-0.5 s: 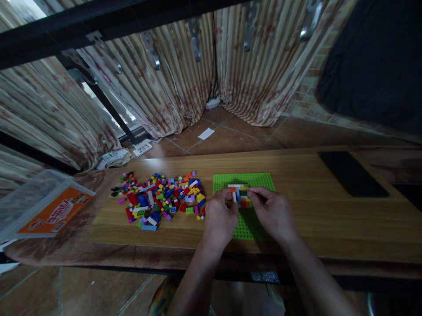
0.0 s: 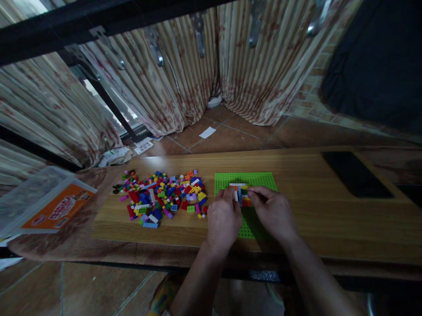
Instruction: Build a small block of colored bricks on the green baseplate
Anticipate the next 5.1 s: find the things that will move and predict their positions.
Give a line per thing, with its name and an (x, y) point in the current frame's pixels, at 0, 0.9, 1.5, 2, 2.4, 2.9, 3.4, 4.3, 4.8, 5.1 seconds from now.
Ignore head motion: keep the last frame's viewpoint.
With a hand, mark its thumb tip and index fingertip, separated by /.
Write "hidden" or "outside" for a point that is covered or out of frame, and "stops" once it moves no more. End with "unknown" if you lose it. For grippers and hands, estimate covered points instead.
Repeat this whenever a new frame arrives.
lime green brick: (191, 208) (191, 208) (191, 208) (191, 208) (191, 208) (191, 208) (191, 210) (228, 194) (233, 192) (233, 195)
left hand: (234, 201)/(237, 191) (235, 201)/(241, 193) (236, 199)/(243, 194) (229, 196)/(235, 189) (193, 191)/(200, 190) (185, 202)/(193, 198) (186, 214)/(194, 207) (232, 199)/(229, 191) (240, 197)/(232, 188) (229, 193)/(231, 190)
right hand: (250, 192)/(245, 192) (250, 192)/(244, 192) (244, 197)/(239, 194) (246, 194)/(243, 192) (254, 190)/(251, 189) (251, 190)/(250, 189) (250, 189)/(248, 189) (251, 187)/(248, 187) (256, 187)/(252, 186) (258, 186)/(254, 186)

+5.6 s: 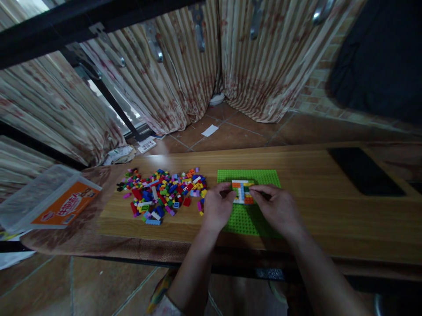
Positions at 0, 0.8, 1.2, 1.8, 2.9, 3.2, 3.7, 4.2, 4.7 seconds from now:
lavender brick: hidden hidden hidden hidden hidden hidden (203, 191) (224, 196) (242, 183)
light blue square brick: hidden hidden hidden hidden hidden hidden (200, 193) (218, 198) (216, 193)
left hand: (234, 192)/(233, 184) (237, 194)/(231, 184) (236, 195)/(230, 185) (223, 187)/(224, 182) (186, 200)/(193, 195) (184, 199)/(190, 191) (203, 195)/(205, 192) (226, 203)/(227, 201) (221, 196)/(221, 196)
right hand: (253, 191)/(249, 190) (246, 193)/(242, 192) (245, 193)/(242, 193) (250, 190)/(248, 190) (249, 185)/(247, 185) (246, 186)/(245, 185) (239, 188)/(238, 186) (224, 201)/(223, 195) (243, 187)/(242, 182)

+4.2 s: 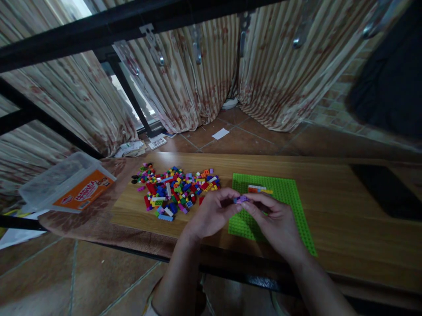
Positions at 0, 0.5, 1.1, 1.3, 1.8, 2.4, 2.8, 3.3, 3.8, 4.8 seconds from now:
lavender brick: (243, 199) (262, 189) (252, 204) (253, 203) (251, 203) (251, 204) hidden hidden hidden (251, 203)
light blue square brick: (237, 201) (234, 196) hidden hidden hidden hidden (248, 201) (260, 203) (254, 205) (182, 195)
left hand: (246, 206)/(246, 205) (239, 199)/(239, 199) (245, 215)/(248, 206) (250, 217)/(254, 210) (251, 217)/(254, 218) (249, 216)/(254, 209) (254, 209)/(253, 191) (266, 210)/(265, 192) (260, 212)/(263, 197) (189, 198)/(190, 194)
right hand: (243, 204)/(241, 199) (263, 193)/(261, 187) (251, 205)/(251, 204) (253, 204)/(253, 201) (252, 198)/(258, 190) (251, 198)/(263, 196) (269, 198)/(265, 195) (261, 205)/(258, 204) (258, 207)/(255, 203) (212, 200)/(212, 196)

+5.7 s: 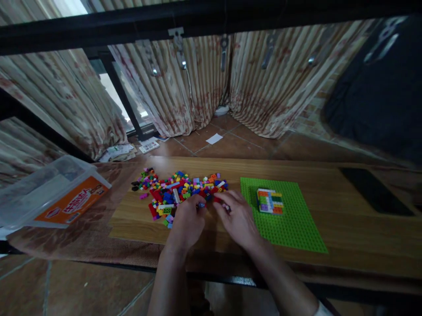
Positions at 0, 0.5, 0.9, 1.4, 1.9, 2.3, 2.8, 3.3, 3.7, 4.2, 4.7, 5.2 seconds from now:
light blue square brick: (200, 205) (214, 205) hidden hidden hidden (215, 207) (215, 207) (215, 207) (215, 207) (215, 207) (215, 202) (294, 190)
red brick: (216, 199) (309, 183) (322, 186) (277, 196) (276, 198) (275, 198) (270, 198) stops
left hand: (203, 207)/(209, 205) (213, 210)/(221, 204) (217, 200)/(219, 196) (242, 201)/(245, 198) (244, 204)/(248, 202) (249, 210)/(252, 205) (251, 211)/(254, 207) (229, 200)/(234, 197) (193, 180)/(197, 179) (175, 182)/(176, 182) (173, 181)/(174, 182) (191, 181)/(191, 180)
right hand: (216, 203)/(211, 197) (315, 178)/(310, 179) (308, 183)/(308, 187) (276, 201)/(270, 193) (279, 196)/(273, 194) (278, 196)/(272, 197) (274, 195)/(266, 198) (300, 186)/(298, 184) (285, 189)/(283, 187) (223, 216)/(217, 203) (215, 207)/(211, 203) (290, 193)/(289, 187)

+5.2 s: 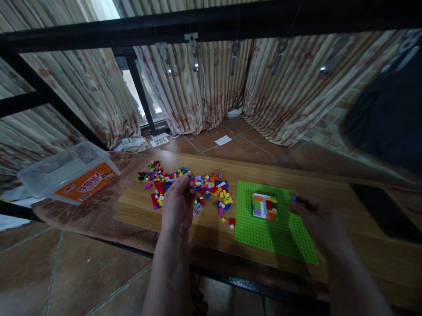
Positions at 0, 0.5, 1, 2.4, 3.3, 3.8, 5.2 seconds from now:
light blue square brick: (293, 198) (276, 204) stops
light blue square brick: (198, 207) (198, 207) (198, 207) (198, 207) (198, 207) (198, 207) (290, 214)
left hand: (191, 176)/(192, 175) (199, 177)/(199, 176) (198, 178)/(198, 176) (195, 177)/(194, 176) (183, 175)/(185, 175) (183, 176)/(184, 176) (244, 194)/(244, 194)
right hand: (289, 201)/(289, 195) (277, 205)/(276, 199) (285, 201)/(280, 198) unknown

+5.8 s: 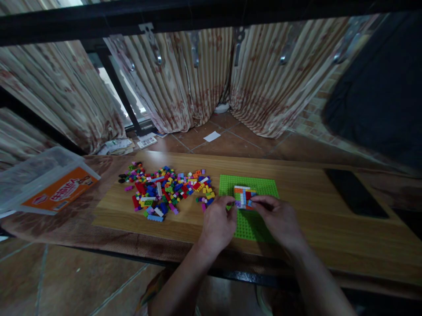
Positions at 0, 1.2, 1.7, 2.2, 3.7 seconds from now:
left hand: (234, 207)/(237, 202) (233, 208)/(235, 202) (228, 205)/(230, 199) (195, 190)/(198, 187) (191, 201)/(197, 203)
right hand: (252, 202)/(250, 201) (250, 204)/(251, 198) (249, 205)/(251, 205) (249, 205)/(254, 206) (215, 201)/(213, 201)

